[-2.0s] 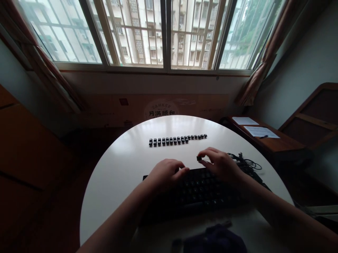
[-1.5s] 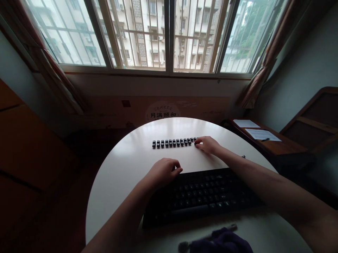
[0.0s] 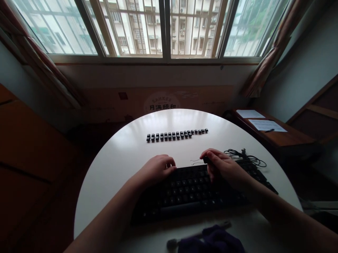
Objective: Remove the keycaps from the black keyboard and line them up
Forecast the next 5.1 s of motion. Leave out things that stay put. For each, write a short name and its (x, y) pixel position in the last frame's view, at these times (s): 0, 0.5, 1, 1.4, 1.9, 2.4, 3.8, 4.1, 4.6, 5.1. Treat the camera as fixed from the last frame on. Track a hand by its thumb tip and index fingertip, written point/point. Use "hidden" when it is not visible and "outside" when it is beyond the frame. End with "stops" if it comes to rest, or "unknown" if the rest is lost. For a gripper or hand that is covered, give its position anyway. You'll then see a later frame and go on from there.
wire keycap puller: (205, 160) (212, 164) (212, 167) (213, 167) (213, 168) (212, 170) (209, 192) hidden hidden hidden
black keycap: hidden hidden hidden hidden hidden (196, 169) (193, 178) (200, 160) (198, 139) (194, 136)
left hand: (176, 168)/(175, 171) (177, 168)/(176, 171) (177, 168)/(176, 171) (175, 167)/(175, 170) (175, 167)/(175, 170) (181, 170)/(180, 170) (196, 183)/(196, 186) (187, 166)/(186, 169) (179, 167)/(176, 171) (179, 168)/(175, 172)
right hand: (206, 153)/(201, 160) (211, 160)/(208, 165) (210, 163)/(210, 167) (207, 169)/(209, 175) (209, 166)/(210, 172) (213, 172)/(212, 179) (199, 183)/(193, 179) (202, 163)/(199, 159) (199, 140)/(197, 140) (196, 137)/(195, 136)

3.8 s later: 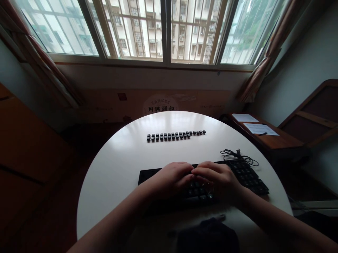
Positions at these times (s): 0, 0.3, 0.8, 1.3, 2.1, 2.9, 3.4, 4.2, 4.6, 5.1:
wire keycap puller: (207, 186) hidden hidden hidden (226, 141) (221, 164) (216, 164) (215, 165) (224, 171) (207, 181)
black keycap: (192, 173) (199, 157) (196, 139) (192, 137) stops
black keycap: hidden hidden hidden hidden hidden hidden hidden hidden (202, 166) (192, 175)
left hand: (195, 177)/(195, 181) (187, 162)/(186, 166) (179, 164)/(176, 168) (179, 165)/(175, 169) (178, 166)/(176, 171) (178, 168)/(177, 169) (178, 169)/(177, 169) (179, 169)/(177, 169) (184, 171)/(183, 166) (195, 178)/(190, 180)
right hand: (198, 177)/(192, 173) (201, 160)/(197, 156) (197, 140)/(196, 140) (194, 138)/(193, 136) (232, 129)/(216, 137) (217, 159)/(217, 164) (213, 159)/(212, 163) (212, 160)/(212, 165) (216, 169)/(213, 173) (209, 187)/(203, 192)

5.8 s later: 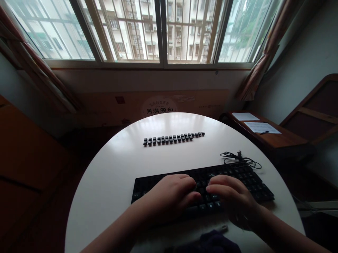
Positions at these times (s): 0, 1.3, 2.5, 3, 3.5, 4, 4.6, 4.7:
wire keycap puller: (224, 201) hidden hidden (213, 136) (218, 162) (219, 167) (222, 164) (222, 165)
left hand: (200, 197)/(194, 199) (182, 178)/(180, 181) (181, 179)/(179, 183) (180, 180)/(179, 183) (179, 175)/(179, 177) (176, 177)/(180, 175) stops
right hand: (218, 198)/(207, 192) (198, 142)/(198, 141) (197, 139)/(194, 137) (219, 125)/(203, 132) (215, 162)/(209, 160) (216, 164)/(215, 167) (220, 160)/(219, 165) (220, 160)/(220, 165)

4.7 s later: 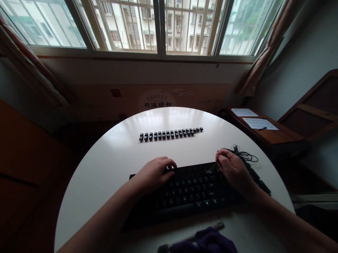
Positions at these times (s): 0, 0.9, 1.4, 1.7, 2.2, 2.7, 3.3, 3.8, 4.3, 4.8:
wire keycap puller: (220, 162) (214, 168) (223, 160) (221, 170) (205, 185) (223, 183) (215, 194) hidden hidden hidden
wide black keycap: hidden hidden hidden (202, 165) (189, 170) (186, 169) (194, 181) (205, 144) (202, 137) (198, 135)
left hand: (172, 173)/(176, 171) (172, 173)/(177, 172) (172, 173)/(177, 171) (178, 169)/(180, 167) (188, 176)/(182, 183) (184, 176)/(178, 184) (193, 186)/(190, 194) (181, 170)/(172, 181) stops
right hand: (218, 157)/(217, 162) (210, 166)/(210, 170) (221, 155)/(220, 161) (217, 168)/(214, 173) (207, 196)/(200, 197) (225, 176)/(213, 175) (202, 186)/(194, 180) (209, 146)/(207, 144) (204, 139)/(201, 134) (200, 134)/(198, 134)

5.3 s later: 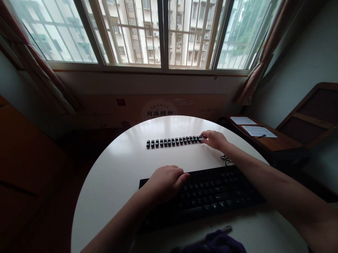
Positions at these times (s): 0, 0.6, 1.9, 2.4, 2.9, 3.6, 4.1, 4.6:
wire keycap puller: hidden (239, 161) (234, 166) (232, 168) (234, 166) (223, 189) (221, 193) (225, 197)
black keycap: hidden hidden hidden hidden hidden (209, 177) (203, 182) (206, 184)
left hand: (189, 174)/(181, 186) (186, 181)/(185, 180) (189, 188)/(192, 176) (189, 188)/(192, 176) (188, 188)/(192, 176) (201, 192)/(204, 177) (200, 187)/(199, 187) (206, 199)/(204, 198)
right hand: (202, 140)/(201, 138) (240, 156)/(231, 159) (230, 160)/(229, 165) (228, 163)/(226, 170) (230, 164)/(227, 169) (230, 204)/(220, 200) (225, 203)/(219, 205) (221, 196)/(213, 192)

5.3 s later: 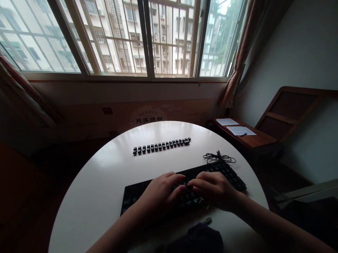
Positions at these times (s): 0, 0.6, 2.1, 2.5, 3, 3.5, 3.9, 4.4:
wire keycap puller: (209, 197) hidden hidden hidden (218, 152) (223, 159) (222, 159) (218, 160)
black keycap: (188, 186) (195, 140) (192, 141) stops
left hand: (185, 187)/(187, 180) (172, 187)/(175, 178) stops
right hand: (195, 190)/(190, 188) (196, 142)/(195, 142) (194, 142)/(191, 140) (198, 132)/(195, 130) (217, 146)/(210, 151) (219, 156)/(218, 159) (217, 157)/(216, 161) (213, 159)/(212, 163)

